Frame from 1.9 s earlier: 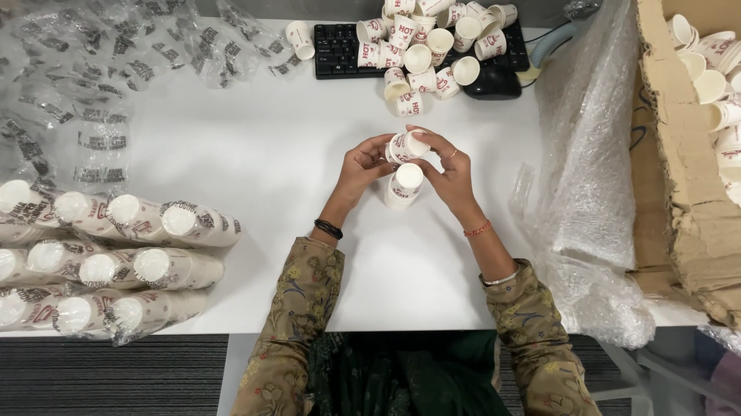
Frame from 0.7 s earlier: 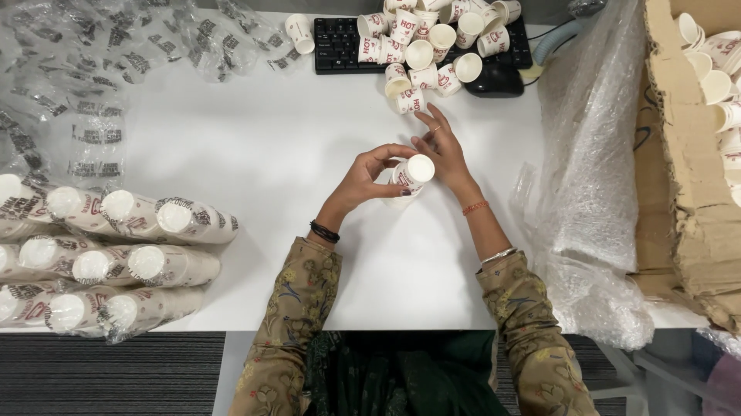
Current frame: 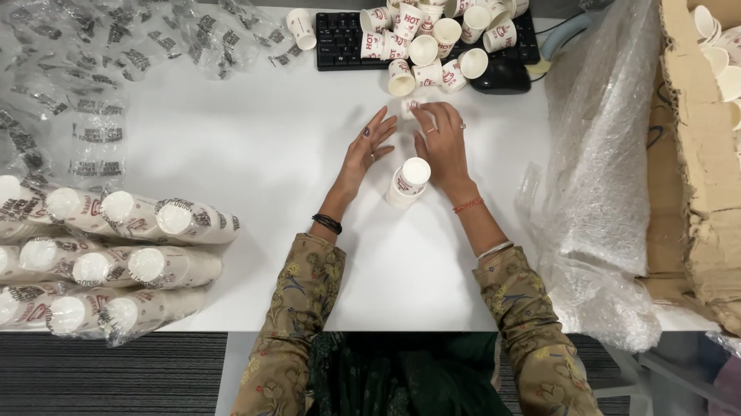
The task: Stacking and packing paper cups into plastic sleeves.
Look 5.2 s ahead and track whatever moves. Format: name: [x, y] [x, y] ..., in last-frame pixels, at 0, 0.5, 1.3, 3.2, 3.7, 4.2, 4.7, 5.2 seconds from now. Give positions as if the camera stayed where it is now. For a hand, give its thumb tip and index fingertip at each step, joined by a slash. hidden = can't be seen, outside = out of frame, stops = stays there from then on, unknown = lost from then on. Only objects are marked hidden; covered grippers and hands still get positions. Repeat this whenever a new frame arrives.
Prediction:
white paper cup: [413, 109] [443, 128] [429, 166] [420, 181] [420, 181] hidden hidden hidden
white paper cup: [302, 29] [302, 29] [302, 29] [311, 66] [306, 79] [356, 122] [356, 135] [353, 143]
white paper cup: hidden hidden hidden hidden hidden hidden [395, 110] [419, 167]
left hand: [365, 129]/[385, 107] [383, 143]/[399, 124] [377, 132]/[394, 133] [326, 78]/[304, 41] [320, 91]/[305, 59] [347, 134]/[309, 100] [354, 148]/[343, 114] [349, 153]/[342, 123]
right hand: [416, 139]/[412, 110] [426, 134]/[435, 104] [437, 183]/[428, 153] unknown

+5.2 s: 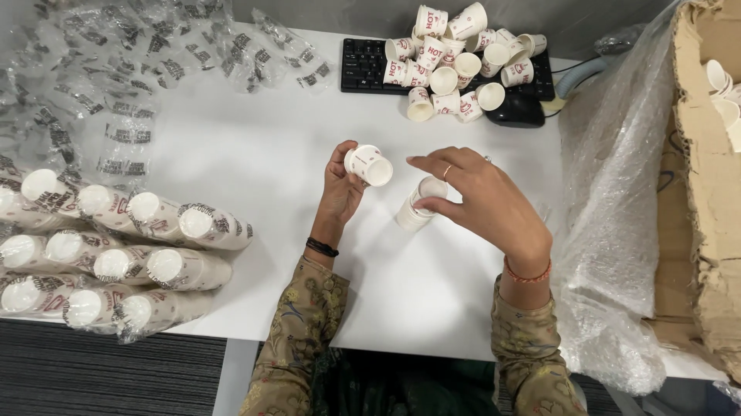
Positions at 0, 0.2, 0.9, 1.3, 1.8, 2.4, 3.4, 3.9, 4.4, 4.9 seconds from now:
white paper cup: [367, 164] [365, 169] [363, 156] [372, 161] [416, 149] [497, 162] stops
white paper cup: hidden hidden [442, 187] [420, 190] [420, 190] [420, 190] [420, 190] [420, 190] [420, 190] hidden
clear printed plastic sleeve: [292, 50] [292, 50] [292, 50] [292, 50] [292, 50] [292, 50] [332, 243] [355, 307] [354, 271] [386, 136]
left hand: [362, 173]/[358, 144] [361, 178]/[357, 155] [364, 167]/[348, 160] [367, 169]/[356, 161] [377, 162]/[371, 139] [324, 92]/[313, 77] [369, 280]/[356, 254] [356, 335]/[368, 329] [386, 258]/[385, 234] [394, 170]/[397, 170]
right hand: [416, 209]/[407, 166] [385, 209]/[375, 162] [440, 207]/[457, 172] [426, 188]/[432, 162] [417, 164]/[422, 137] [494, 117]/[510, 99] [399, 252]/[352, 291] [416, 292]/[410, 292] [408, 247]/[409, 249] [447, 161]/[452, 154]

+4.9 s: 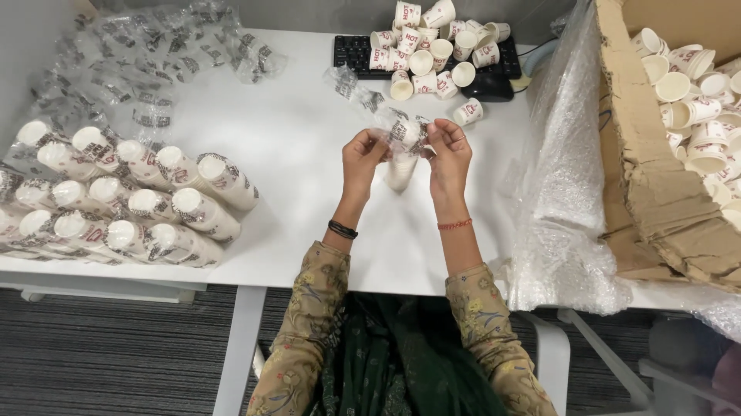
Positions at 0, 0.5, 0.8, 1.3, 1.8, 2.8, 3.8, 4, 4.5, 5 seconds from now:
tall stack of paper cups: [402, 159] [402, 159] [402, 159] [399, 183] [400, 224] [393, 219] [398, 212] [379, 223] [282, 255] [245, 255]
clear printed plastic sleeve: [380, 111] [405, 107] [408, 127] [399, 172] [401, 219] [393, 219] [399, 211] [379, 222] [283, 254] [245, 255]
left hand: [388, 141]/[390, 141] [381, 145]/[385, 146] [379, 166]/[382, 166] [395, 215]/[379, 173] [403, 270]/[386, 245] [397, 273]/[399, 255] [399, 251]/[384, 222] [377, 249]/[352, 217] [308, 266]/[261, 249] [267, 262]/[195, 287]
right hand: [431, 126]/[436, 122] [418, 150]/[417, 143] [415, 168]/[414, 158] [406, 215]/[405, 185] [414, 263]/[419, 234] [411, 256]/[419, 240] [415, 248]/[420, 241] [412, 253]/[413, 244] [370, 280]/[383, 231] [375, 280]/[379, 242]

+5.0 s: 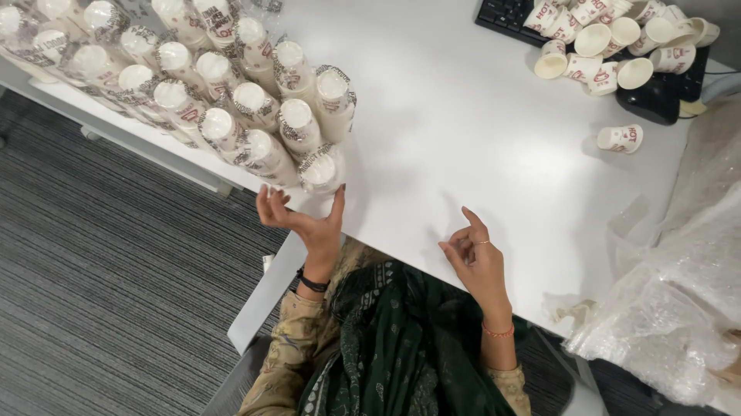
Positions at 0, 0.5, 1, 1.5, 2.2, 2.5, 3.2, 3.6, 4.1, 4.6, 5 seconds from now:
bubble wrap sheet: [671, 260] [671, 260] outside [736, 278] outside outside outside outside outside stops
left hand: [339, 185]/[270, 187] [342, 226]/[284, 229] [550, 298]/[562, 279] [589, 323]/[615, 312] [637, 327]/[661, 290] outside outside outside outside [523, 163]/[509, 164] [522, 177]/[508, 175]
right hand: [441, 245]/[463, 208] [485, 292]/[489, 275] [594, 336]/[599, 328] [669, 384]/[669, 378] outside/[734, 399] [736, 406]/[731, 405] outside/[735, 381] [695, 390]/[698, 374] [626, 379]/[630, 390] [609, 104]/[635, 90] outside

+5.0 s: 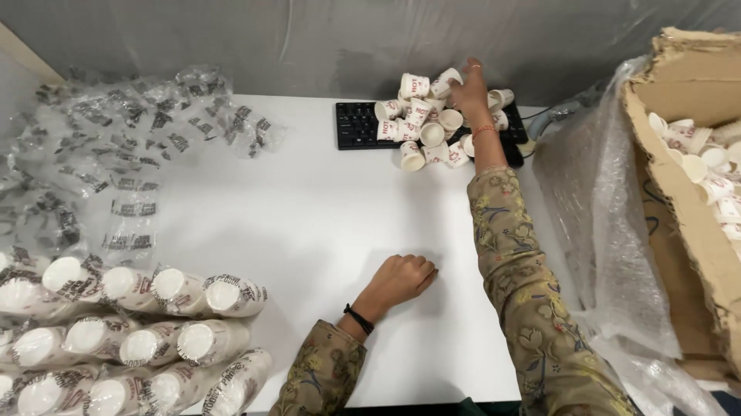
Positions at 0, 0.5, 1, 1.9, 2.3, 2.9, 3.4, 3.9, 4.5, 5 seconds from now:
short stack of nested paper cups: [446, 83] [450, 157] [406, 254] [418, 264] [449, 239] [442, 245] [451, 234] [446, 244] [444, 236] [445, 259]
white paper cup: hidden hidden hidden hidden [402, 256] [424, 283] [424, 283] hidden hidden hidden
white paper cup: hidden hidden hidden hidden hidden [403, 255] [427, 275] [427, 281] hidden hidden
white paper cup: hidden hidden hidden hidden hidden hidden hidden [417, 255] [431, 278] [431, 286]
left hand: [434, 273]/[422, 275] [419, 253]/[407, 229] [415, 265]/[412, 237] [421, 283]/[412, 253] [406, 276]/[394, 248] [417, 272]/[404, 247] [429, 292]/[420, 257] [421, 273]/[416, 242] [431, 296]/[441, 264] [430, 276]/[424, 246]
right hand: [449, 81]/[470, 58] [461, 165]/[471, 145] [423, 265]/[420, 262] [424, 280]/[416, 253] [447, 251]/[446, 232] [440, 262]/[445, 231] [453, 249]/[455, 222] [441, 263]/[449, 233] [443, 253]/[453, 225] [437, 283]/[446, 244]

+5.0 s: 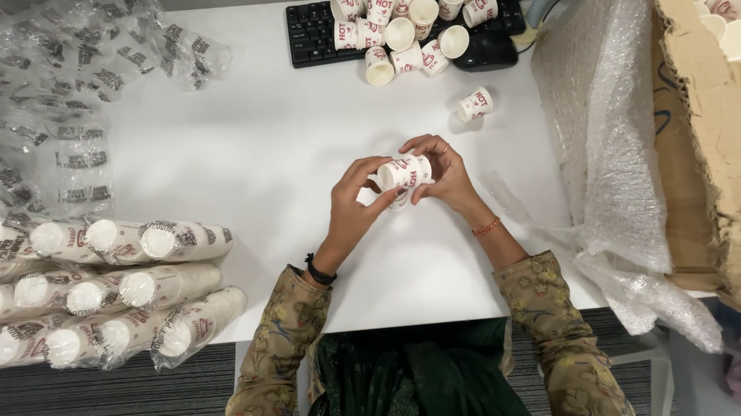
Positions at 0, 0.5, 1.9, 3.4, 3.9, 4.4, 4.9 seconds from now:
white paper cup: [474, 104] [474, 104] [479, 116] [397, 177] hidden hidden hidden
short stack of nested paper cups: [417, 170] [445, 136] [391, 187] hidden hidden hidden hidden
white paper cup: [377, 66] [377, 66] [377, 66] [377, 66] [373, 156] [391, 175] [395, 180]
white paper cup: hidden hidden hidden hidden [389, 156] [437, 118] [406, 149]
left hand: [397, 189]/[386, 156] [398, 199]/[393, 169] [386, 208]/[379, 162] [368, 179]/[369, 168] [364, 166]/[360, 140] [391, 190]/[387, 151] [404, 196]/[374, 138]
right hand: [409, 196]/[417, 153] [449, 133]/[438, 124] [478, 132]/[484, 105] [381, 70]/[383, 53] [397, 132]/[386, 126] [435, 135]/[437, 73] [417, 156]/[421, 141]

